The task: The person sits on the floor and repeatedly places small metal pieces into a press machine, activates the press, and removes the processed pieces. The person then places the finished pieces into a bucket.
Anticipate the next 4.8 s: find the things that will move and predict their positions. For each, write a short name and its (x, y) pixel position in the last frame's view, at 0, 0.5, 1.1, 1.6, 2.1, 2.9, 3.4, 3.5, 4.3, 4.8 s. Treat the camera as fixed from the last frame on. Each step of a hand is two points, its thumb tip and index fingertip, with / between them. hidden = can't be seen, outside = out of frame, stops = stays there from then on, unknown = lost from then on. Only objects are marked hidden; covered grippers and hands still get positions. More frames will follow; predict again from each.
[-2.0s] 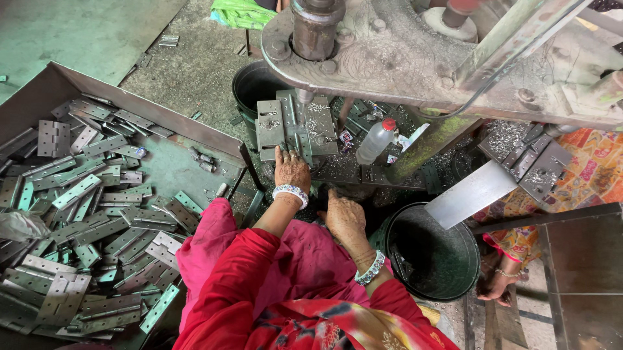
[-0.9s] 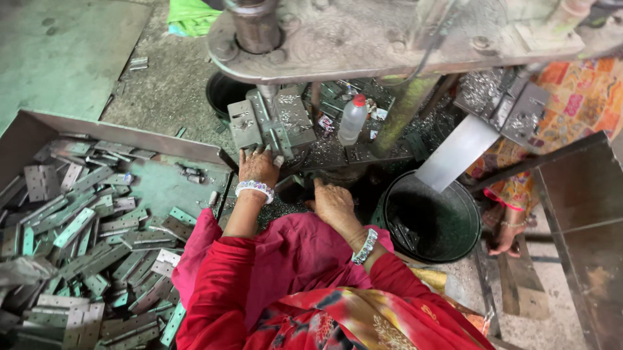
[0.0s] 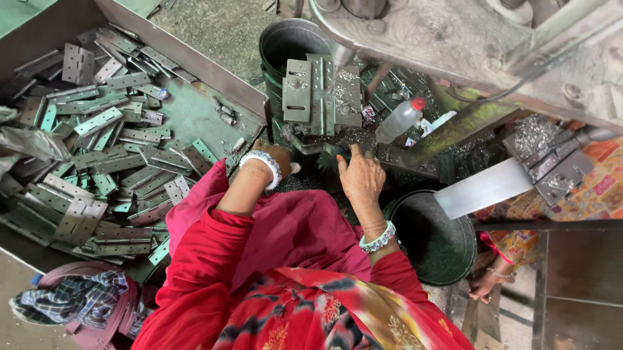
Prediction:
left hand: (297, 164)/(284, 156) (279, 93)/(269, 91) (269, 85)/(238, 91) (271, 87)/(238, 87) (273, 91)/(246, 91) (274, 80)/(282, 102) (272, 77)/(280, 103) (272, 77)/(283, 101) (274, 78)/(282, 98) (274, 77)/(283, 94)
right hand: (339, 155)/(352, 147) (343, 160)/(348, 156) (365, 160)/(367, 157) (370, 163)/(372, 160) (370, 158)/(372, 157) (375, 162)/(376, 159) (375, 163)/(377, 160) (375, 163)/(377, 161) (378, 166)/(379, 167) (378, 165)/(379, 166)

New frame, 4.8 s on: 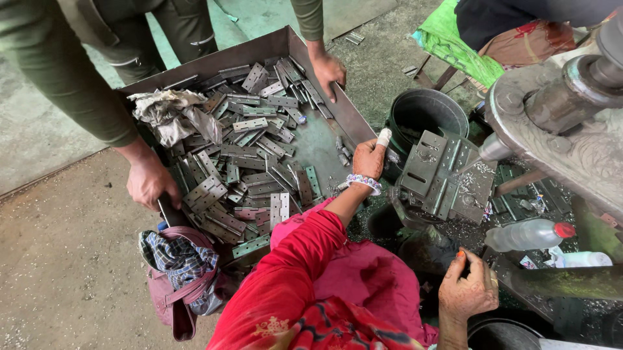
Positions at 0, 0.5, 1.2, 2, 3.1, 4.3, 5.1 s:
left hand: (388, 133)/(387, 147) (390, 133)/(387, 149) (389, 134)/(387, 148) (388, 132)/(387, 152) (376, 162)/(361, 139) (371, 172)/(360, 150) (367, 196)/(354, 191)
right hand: (462, 252)/(462, 254) (461, 253)/(461, 255) (461, 255)/(461, 256) (462, 256)/(462, 257) (465, 273)/(464, 273) (467, 275)/(465, 273) (449, 255)/(460, 252)

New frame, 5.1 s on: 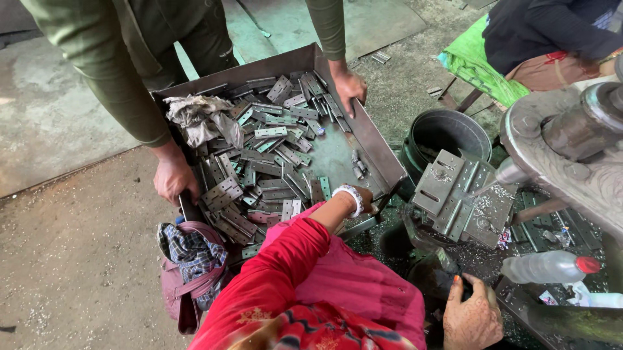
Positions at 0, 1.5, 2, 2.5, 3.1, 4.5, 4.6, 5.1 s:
left hand: (375, 212)/(362, 207) (374, 207)/(362, 206) (374, 207)/(362, 206) (376, 208)/(365, 203) (375, 207)/(365, 201) (370, 205)/(360, 197) (369, 192)/(361, 180) (376, 173)/(365, 142)
right hand: (457, 279)/(468, 277) (454, 279)/(472, 274) (456, 279)/(481, 273) unknown

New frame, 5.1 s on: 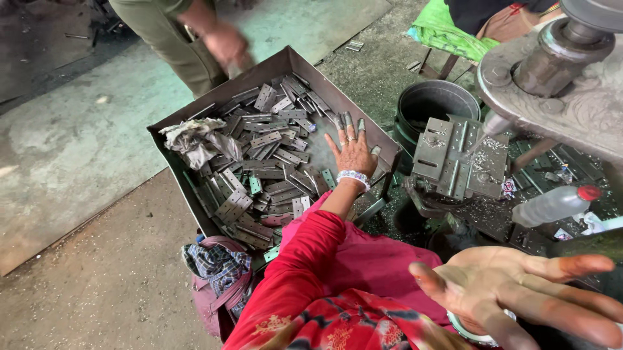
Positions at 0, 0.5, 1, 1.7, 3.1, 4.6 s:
metal press lever with dark grip: (458, 229) (456, 221) (438, 217) (436, 211) hidden (411, 211)
steel hinge: (455, 175) (455, 175) (455, 175) (455, 175) hidden (444, 140)
left hand: (375, 153)/(358, 125) (360, 134)/(336, 121) (361, 136)/(340, 123) (366, 147)/(351, 132) (360, 142)/(358, 122) (413, 154)/(411, 139)
right hand: (428, 263)/(529, 331) (447, 238)/(471, 215) (427, 244)/(451, 220) (451, 224)/(454, 219) (430, 201)/(434, 197) (402, 228)/(428, 221)

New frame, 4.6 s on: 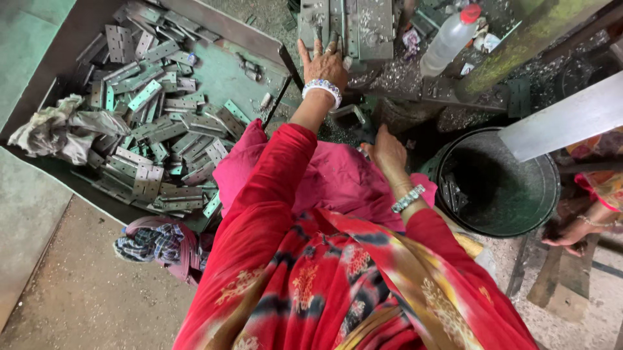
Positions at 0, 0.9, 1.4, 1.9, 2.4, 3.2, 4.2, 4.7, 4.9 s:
metal press lever with dark grip: (366, 124) (364, 124) (364, 130) (366, 106) (368, 101) (370, 125) (362, 118) (364, 127) (365, 136)
left hand: (344, 63)/(337, 46) (345, 42)/(338, 27) (352, 53)/(339, 37) (350, 60)/(344, 50) (358, 60)/(345, 43) (348, 60)/(343, 51) (345, 48)/(339, 32) (339, 61)/(338, 34) (344, 47)/(339, 25)
right hand: (362, 145)/(384, 128) (362, 144)/(383, 128) (366, 148)/(384, 134) (376, 120)/(382, 111) (380, 114)/(383, 108) (364, 144)/(384, 129) (363, 132)/(381, 115) (364, 143)/(382, 130) (361, 148)/(380, 131)

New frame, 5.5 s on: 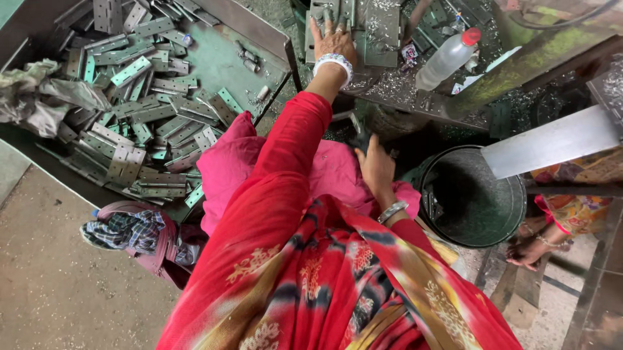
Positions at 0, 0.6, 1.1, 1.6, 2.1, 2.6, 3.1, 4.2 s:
metal press lever with dark grip: (359, 132) (379, 109) hidden hidden hidden hidden hidden hidden
dark steel hinge: hidden hidden hidden hidden (290, 74) (358, 72) (355, 69) (361, 71)
left hand: (348, 44)/(346, 30) (238, 80)/(230, 77) (276, 101)/(263, 85) (274, 107)/(266, 88) (285, 71)/(286, 48) (352, 76)/(355, 56) (349, 69)/(344, 57) (362, 79)/(369, 68)
right hand: (356, 145)/(375, 131) (379, 117)/(397, 112) (365, 103)/(371, 100) (364, 101)/(372, 98) (350, 101)/(371, 73) (355, 101)/(373, 69) (359, 92)/(366, 70) (363, 73)/(373, 58)

